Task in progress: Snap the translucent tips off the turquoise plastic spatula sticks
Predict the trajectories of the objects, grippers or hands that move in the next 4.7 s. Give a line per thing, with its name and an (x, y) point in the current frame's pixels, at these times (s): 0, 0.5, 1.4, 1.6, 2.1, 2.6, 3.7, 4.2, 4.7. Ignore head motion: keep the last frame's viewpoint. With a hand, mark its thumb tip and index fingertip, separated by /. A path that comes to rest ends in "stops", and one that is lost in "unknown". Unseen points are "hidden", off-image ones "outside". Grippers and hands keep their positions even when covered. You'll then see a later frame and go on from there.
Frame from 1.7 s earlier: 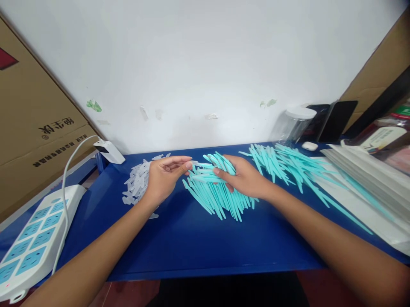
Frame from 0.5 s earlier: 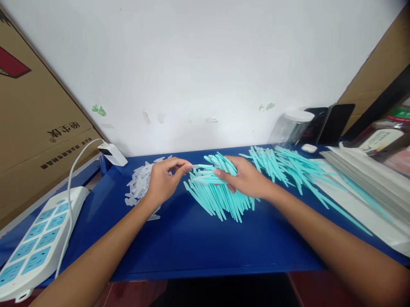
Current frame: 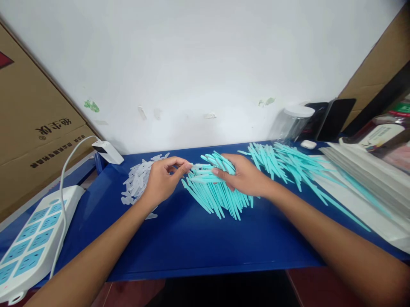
translucent plastic tip: hidden hidden hidden hidden hidden hidden (173, 172) (187, 162) (195, 166)
left hand: (192, 163)/(190, 168) (191, 162)/(189, 168) (191, 160)/(187, 168) (190, 161)/(187, 168) (194, 167)/(191, 173) (182, 164)/(178, 167) (175, 176)/(167, 176) (188, 165)/(184, 165) (193, 167)/(192, 166)

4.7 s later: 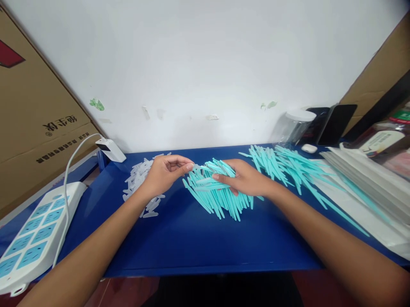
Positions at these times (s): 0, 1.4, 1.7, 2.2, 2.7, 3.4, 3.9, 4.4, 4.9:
left hand: (195, 167)/(194, 166) (194, 166)/(191, 161) (198, 170)/(196, 166) (196, 169)/(194, 163) (197, 173)/(197, 168) (198, 168)/(199, 168) (195, 164)/(194, 168) (193, 163)/(197, 173) (204, 177)/(195, 184)

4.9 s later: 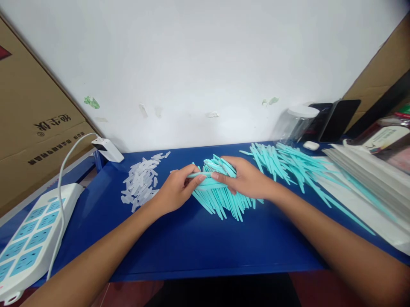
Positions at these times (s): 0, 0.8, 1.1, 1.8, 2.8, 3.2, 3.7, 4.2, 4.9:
bunch of turquoise plastic sticks: (218, 171) (219, 167) (216, 169) (211, 175) (217, 178) (217, 179) (214, 173) (209, 192) (216, 170)
left hand: (204, 176)/(194, 184) (203, 174)/(197, 183) (201, 172)/(202, 173) (200, 169)/(186, 186) (202, 168)/(192, 186) (205, 171)/(197, 190) (194, 164)/(181, 180) (206, 172)/(198, 190) (179, 152)/(192, 167)
right hand: (211, 177)/(222, 176) (214, 171)/(222, 168) (210, 176)/(218, 172) (201, 183)/(210, 188) (215, 166)/(223, 177) (216, 167)/(224, 178) (210, 172)/(219, 174) (206, 205)/(214, 196) (216, 182)/(226, 192)

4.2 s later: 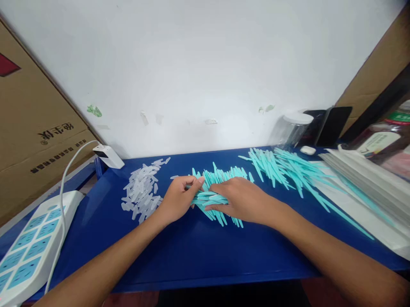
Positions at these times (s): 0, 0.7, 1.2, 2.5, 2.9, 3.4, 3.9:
bunch of turquoise plastic sticks: (210, 199) (217, 177) (280, 153) hidden hidden hidden hidden
bunch of turquoise plastic sticks: hidden hidden hidden (233, 163) (229, 166) (227, 172) (221, 176)
translucent plastic tip: (174, 177) hidden hidden (185, 172) (202, 175) (206, 178) (209, 184)
left hand: (207, 179)/(199, 197) (180, 160)/(193, 174) (191, 168)/(189, 178) (185, 172)/(182, 174) (201, 176)/(200, 176) (203, 178)/(203, 178) (208, 184)/(207, 185)
right hand: (207, 212)/(215, 202) (216, 189)/(227, 199) (277, 159)/(286, 159) (225, 168)/(229, 170) (221, 177)/(230, 179) (218, 180)/(227, 185) (213, 181)/(224, 188)

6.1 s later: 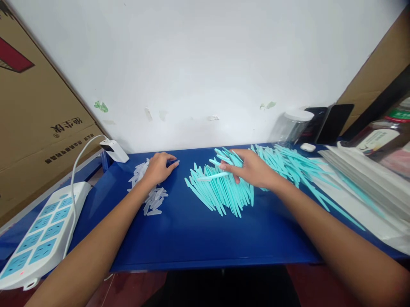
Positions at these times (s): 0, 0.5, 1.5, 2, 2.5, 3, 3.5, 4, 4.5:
bunch of turquoise plastic sticks: (229, 159) (229, 161) (227, 164) (225, 165) (226, 163) (228, 160) (228, 160) (227, 162) (222, 167)
translucent plastic tip: hidden (190, 163) (201, 167) (200, 167) (200, 164) (200, 164) (200, 162) (201, 163) (208, 173)
left hand: (179, 162)/(178, 160) (190, 160)/(187, 162) (200, 167)/(199, 165) (199, 164)/(199, 163) (199, 162)/(198, 160) (198, 163)/(198, 160) (197, 162)/(196, 160) (198, 163)/(197, 162) (205, 173)/(203, 172)
right hand: (220, 165)/(229, 169) (221, 165)/(230, 171) (218, 169)/(235, 173) (218, 170)/(233, 174) (218, 168)/(230, 173) (219, 165)/(227, 171) (219, 165)/(229, 171) (218, 167)/(228, 173) (213, 173)/(218, 176)

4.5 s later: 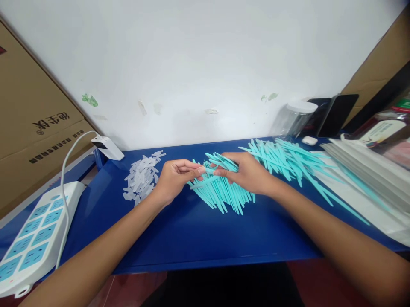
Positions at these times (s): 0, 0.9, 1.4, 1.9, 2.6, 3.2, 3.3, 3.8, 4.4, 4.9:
bunch of turquoise plastic sticks: (222, 164) (229, 156) (279, 122) (262, 132) (240, 146) (237, 150) (235, 151) (234, 155) stops
translucent plastic tip: (208, 171) (193, 158) hidden hidden hidden hidden hidden hidden hidden hidden
translucent plastic tip: hidden hidden hidden hidden hidden (186, 165) (189, 166) (195, 164) (196, 163) (198, 163)
left hand: (205, 171)/(202, 170) (193, 156)/(189, 159) (178, 159)/(172, 162) (169, 170)/(163, 167) (176, 179)/(170, 176) (187, 165)/(191, 157) (190, 165)/(192, 159) (193, 166)/(194, 167) (194, 164)/(194, 164) (194, 160)/(194, 161)
right hand: (213, 171)/(219, 173) (218, 161)/(227, 167) (266, 130)/(279, 137) unknown

